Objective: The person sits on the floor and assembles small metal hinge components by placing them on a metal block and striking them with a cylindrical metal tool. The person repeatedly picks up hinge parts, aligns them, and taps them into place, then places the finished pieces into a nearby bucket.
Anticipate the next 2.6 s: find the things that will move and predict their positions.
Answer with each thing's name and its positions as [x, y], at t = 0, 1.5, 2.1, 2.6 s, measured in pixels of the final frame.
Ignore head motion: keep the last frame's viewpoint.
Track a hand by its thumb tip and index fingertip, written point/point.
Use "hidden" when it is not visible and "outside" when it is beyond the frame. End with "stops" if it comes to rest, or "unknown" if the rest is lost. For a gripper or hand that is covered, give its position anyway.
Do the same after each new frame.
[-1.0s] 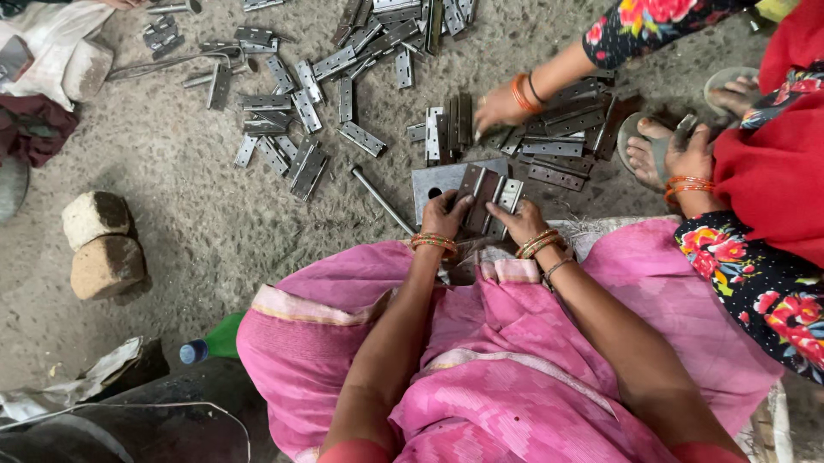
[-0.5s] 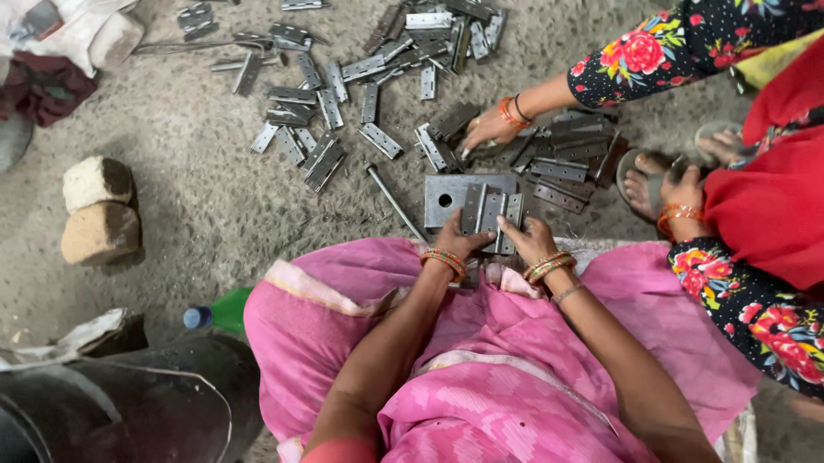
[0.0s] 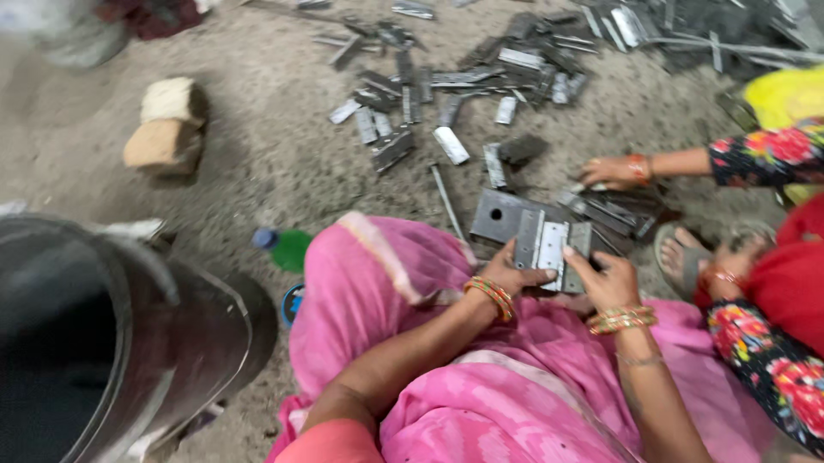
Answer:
left hand: [550, 275]/[541, 242] [50, 282]/[65, 254] [346, 183]/[355, 188] [510, 200]/[509, 201]
right hand: [569, 254]/[580, 274] [521, 252]/[510, 231] [565, 286]/[564, 273] [624, 242]/[629, 235]

